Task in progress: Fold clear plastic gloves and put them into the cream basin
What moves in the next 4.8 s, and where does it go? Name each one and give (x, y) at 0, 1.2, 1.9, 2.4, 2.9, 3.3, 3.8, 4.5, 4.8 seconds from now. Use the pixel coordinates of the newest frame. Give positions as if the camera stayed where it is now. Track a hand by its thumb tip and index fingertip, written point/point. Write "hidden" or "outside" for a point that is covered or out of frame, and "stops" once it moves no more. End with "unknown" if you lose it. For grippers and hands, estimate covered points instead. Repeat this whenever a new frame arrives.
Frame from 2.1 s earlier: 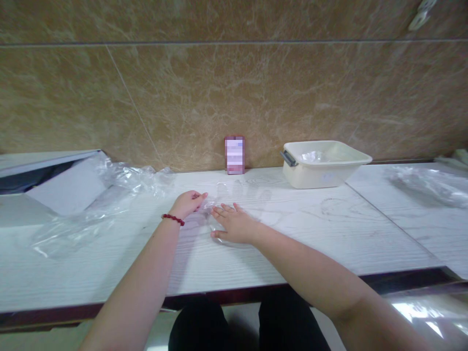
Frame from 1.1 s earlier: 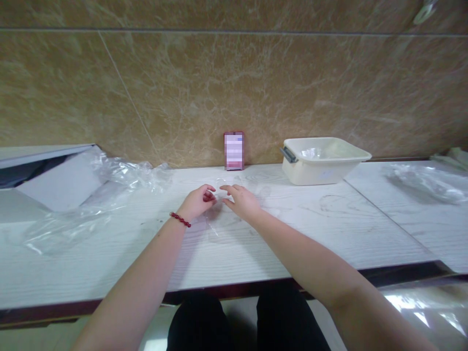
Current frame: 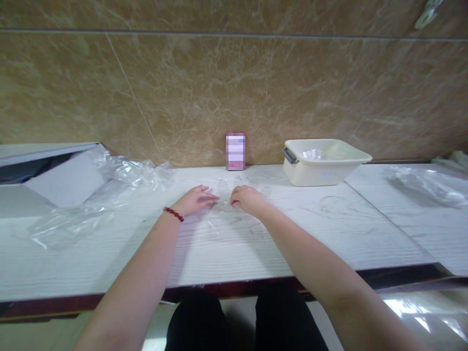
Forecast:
clear plastic glove: (234, 206) (235, 204) (234, 205) (234, 205) (239, 206) (240, 206) (238, 207) (246, 204) (245, 203)
left hand: (213, 202)/(217, 199) (217, 213)/(219, 201) (213, 219)/(218, 200) unknown
right hand: (236, 202)/(231, 205) (214, 222)/(219, 203) (222, 214)/(229, 199) (230, 207)/(238, 194) (272, 188)/(275, 186) (271, 188)/(272, 188) (269, 183)/(268, 182) (255, 187)/(252, 179) (252, 189)/(248, 183)

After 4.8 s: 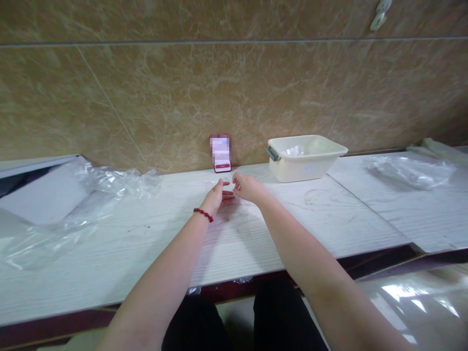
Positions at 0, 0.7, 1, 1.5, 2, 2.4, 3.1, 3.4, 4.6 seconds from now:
clear plastic glove: (231, 203) (232, 204) (233, 204) (233, 204) (232, 205) (233, 205) (233, 203) (231, 205) (231, 212)
left hand: (222, 179)/(231, 183) (231, 191)/(230, 191) (228, 193)/(230, 189) (229, 195)/(230, 191) (243, 206)/(246, 195) (239, 207)/(240, 201) (233, 197)/(235, 192) (215, 184)/(220, 181) (216, 245)/(221, 242)
right hand: (237, 189)/(234, 183) (240, 185)/(237, 184) (243, 195)/(240, 191) (244, 204)/(241, 196) (245, 206)/(241, 196) (247, 209)/(243, 194) (249, 204)/(244, 189) (254, 209)/(250, 204) (252, 252)/(244, 230)

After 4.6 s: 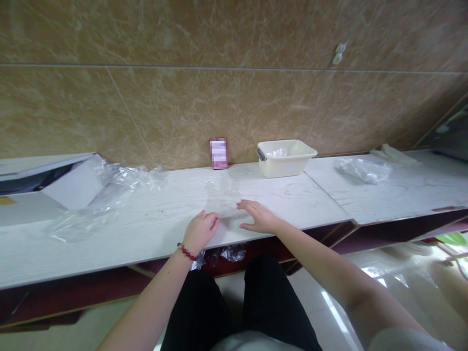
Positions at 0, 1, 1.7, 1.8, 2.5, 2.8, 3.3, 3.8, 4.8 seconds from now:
clear plastic glove: (228, 199) (232, 226) (228, 210) (227, 208) (224, 203) (224, 205) (227, 206) stops
left hand: (218, 220)/(221, 220) (216, 246)/(225, 239) (214, 211)/(214, 211) (214, 207)/(213, 208) (211, 201)/(209, 203) (212, 203)/(204, 195) (213, 206)/(211, 200) (223, 212)/(223, 203) (231, 213)/(227, 202)
right hand: (243, 225)/(237, 210) (255, 235)/(251, 233) (243, 207)/(244, 210) (241, 204)/(243, 206) (237, 201)/(238, 201) (241, 202)/(240, 195) (244, 201)/(242, 192) (245, 202)/(242, 194) (246, 196)/(243, 192)

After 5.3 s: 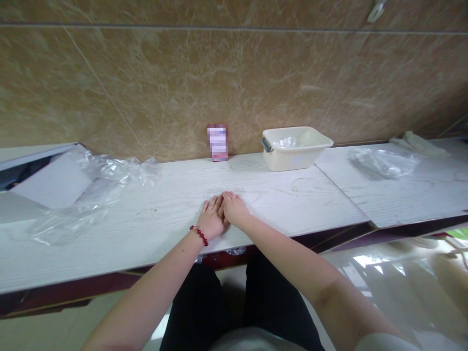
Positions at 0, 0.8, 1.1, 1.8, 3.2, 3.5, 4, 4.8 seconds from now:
clear plastic glove: (229, 203) (230, 202) (230, 203) (227, 205) (228, 207) (235, 201) (229, 188) (221, 183)
left hand: (227, 216)/(226, 200) (235, 198)/(233, 189) (232, 198)/(227, 188) (213, 197)/(207, 186) (229, 216)/(235, 206) (229, 200)/(232, 204) (212, 181)/(221, 176) (212, 184)/(215, 175)
right hand: (224, 203)/(222, 194) (231, 206)/(232, 190) (231, 202)/(231, 190) (235, 202)/(243, 187) (250, 210)/(248, 209) (255, 196)/(252, 185) (256, 178)/(247, 186) (231, 177)/(230, 178)

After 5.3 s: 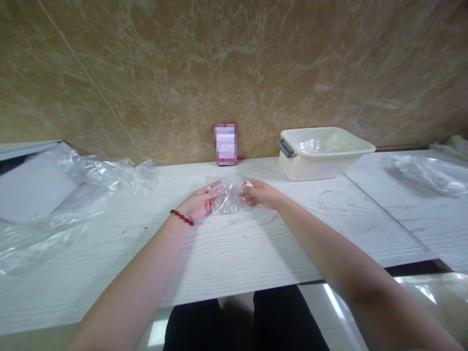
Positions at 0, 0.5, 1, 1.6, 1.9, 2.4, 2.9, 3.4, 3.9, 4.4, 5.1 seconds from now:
left hand: (218, 195)/(223, 182) (217, 195)/(221, 181) (218, 198)/(220, 181) (218, 194)/(221, 186) (217, 194)/(222, 187) (223, 194)/(225, 188) (222, 191)/(220, 182) (222, 192)/(220, 181) (223, 194)/(221, 180) (227, 196)/(224, 180) (230, 205)/(231, 192)
right hand: (241, 189)/(240, 186) (241, 201)/(239, 191) (241, 194)/(240, 191) (245, 187)/(241, 186) (247, 191)/(244, 188) (250, 189)/(250, 186) (246, 184)/(243, 179) (244, 196)/(242, 173) (243, 192)/(241, 174) (242, 182)/(241, 182) (226, 203)/(223, 190)

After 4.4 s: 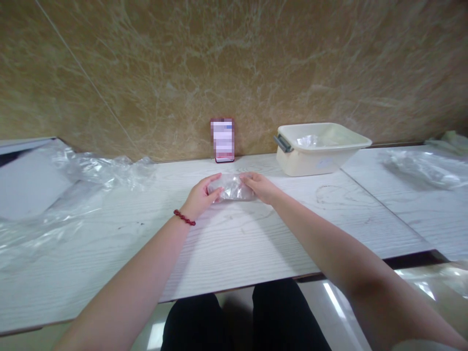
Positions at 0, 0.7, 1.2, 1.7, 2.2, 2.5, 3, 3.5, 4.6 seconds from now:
clear plastic glove: (232, 187) (233, 194) (232, 193) (222, 180) (232, 177) (228, 184) (228, 187) (229, 182) (230, 175)
left hand: (224, 190)/(221, 175) (228, 201)/(229, 187) (230, 198)/(223, 186) (221, 183)/(209, 170) (228, 189)/(215, 168) (217, 179)/(216, 169) (225, 189)/(225, 177) (227, 192)/(225, 173) (217, 181)/(218, 169)
right hand: (240, 177)/(238, 178) (224, 198)/(221, 185) (232, 195)/(236, 183) (225, 190)/(221, 199) (237, 178)/(240, 181) (235, 182)/(236, 182) (233, 184)/(236, 184) (237, 179)/(241, 179) (241, 174)/(243, 173)

